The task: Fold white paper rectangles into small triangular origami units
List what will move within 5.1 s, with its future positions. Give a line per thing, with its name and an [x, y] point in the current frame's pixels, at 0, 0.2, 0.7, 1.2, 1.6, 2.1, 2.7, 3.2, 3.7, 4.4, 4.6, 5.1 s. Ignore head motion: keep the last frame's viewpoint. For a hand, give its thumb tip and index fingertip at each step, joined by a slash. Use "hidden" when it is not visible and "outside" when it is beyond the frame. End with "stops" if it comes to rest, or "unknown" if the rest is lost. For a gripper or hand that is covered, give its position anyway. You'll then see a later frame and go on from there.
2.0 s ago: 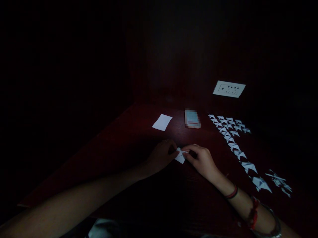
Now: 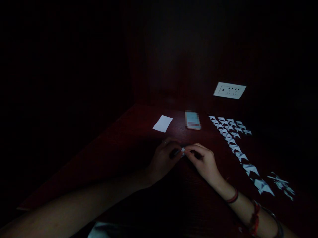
partly folded white paper: [183, 151] [183, 152] [183, 155] [185, 156] [187, 156] [184, 156] [185, 160] [184, 160] [185, 162] [183, 161] [183, 161] [185, 161]
left hand: [182, 152]/[184, 151] [182, 152]/[184, 151] [180, 153]/[184, 152] [182, 154]/[183, 147] [185, 156]/[184, 144] [182, 156]/[184, 144] [181, 162]/[183, 160] [180, 163]/[186, 162] [180, 166]/[188, 163] [179, 168]/[184, 164] [178, 165]/[184, 162] [178, 165]/[185, 162]
right hand: [187, 152]/[184, 152] [188, 152]/[184, 151] [186, 153]/[184, 150] [191, 150]/[188, 153] [192, 149]/[191, 153] [187, 155]/[188, 153] [189, 157]/[185, 155] [190, 165]/[186, 163] [192, 167]/[187, 165] [190, 167]/[185, 166] [191, 169]/[186, 167] [195, 168]/[191, 170]

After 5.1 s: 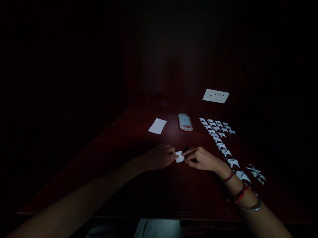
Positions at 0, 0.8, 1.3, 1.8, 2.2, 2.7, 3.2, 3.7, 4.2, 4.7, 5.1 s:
right hand: [188, 161]/[185, 164] [190, 160]/[185, 160] [189, 160]/[182, 156] [189, 158]/[182, 155] [189, 158]/[182, 155] [187, 157]/[187, 157] [189, 154]/[188, 155] [190, 158]/[187, 160] [190, 164]/[186, 164] [190, 160]/[184, 159] [191, 160]/[188, 161]

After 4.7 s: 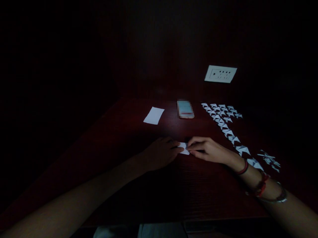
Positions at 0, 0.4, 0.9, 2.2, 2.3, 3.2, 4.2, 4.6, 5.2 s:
right hand: [193, 153]/[186, 152] [195, 153]/[190, 155] [194, 153]/[185, 151] [191, 156]/[189, 151] [190, 156]/[189, 152] [189, 154]/[186, 152] [192, 145]/[190, 147] stops

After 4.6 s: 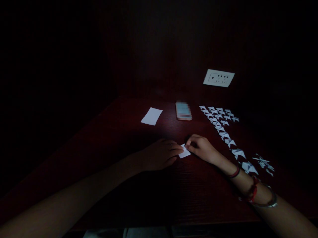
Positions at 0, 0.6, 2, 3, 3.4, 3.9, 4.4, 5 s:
partly folded white paper: [184, 151] [184, 151] [178, 152] stops
left hand: [177, 159]/[185, 151] [175, 156]/[185, 152] [168, 155]/[183, 151] stops
right hand: [188, 146]/[187, 148] [189, 146]/[186, 146] [187, 151]/[184, 149] [189, 154]/[183, 155] [188, 154]/[183, 153] [187, 155]/[184, 155] [191, 154]/[184, 153] [191, 156]/[187, 158]

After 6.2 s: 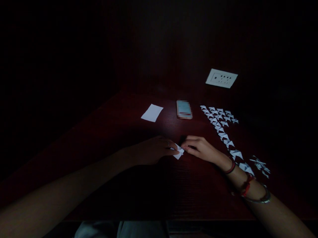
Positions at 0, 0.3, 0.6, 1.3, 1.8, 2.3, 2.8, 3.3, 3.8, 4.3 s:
left hand: [164, 153]/[181, 155] [167, 155]/[181, 155] [168, 155]/[182, 155] [169, 155]/[182, 154] [167, 157]/[183, 156] [167, 159]/[182, 155] [167, 159]/[182, 157] [168, 156]/[183, 151] [171, 157]/[179, 150] [173, 161]/[180, 154]
right hand: [185, 149]/[182, 150] [183, 146]/[183, 149] [183, 145]/[183, 148] [188, 150]/[181, 151] [188, 152]/[182, 152] [191, 152]/[180, 151] [190, 158]/[180, 156] [191, 149]/[184, 146] [187, 151]/[182, 147] [185, 148]/[182, 149]

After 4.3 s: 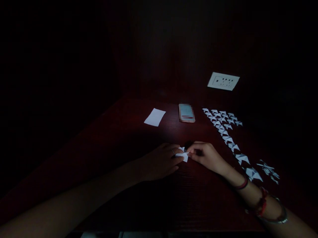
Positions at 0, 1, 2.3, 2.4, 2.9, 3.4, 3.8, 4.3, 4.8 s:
left hand: [179, 168]/[186, 161] [177, 162]/[186, 157] [174, 161]/[185, 157] [174, 161]/[185, 157] [177, 164]/[185, 158] [179, 166]/[185, 160] [177, 165]/[184, 160] stops
right hand: [190, 154]/[187, 155] [194, 161]/[185, 161] [197, 159]/[187, 158] [198, 161]/[188, 161] [194, 166]/[190, 166] [197, 166]/[190, 164] [192, 164]/[189, 158] [190, 161]/[187, 160] [189, 165]/[185, 163]

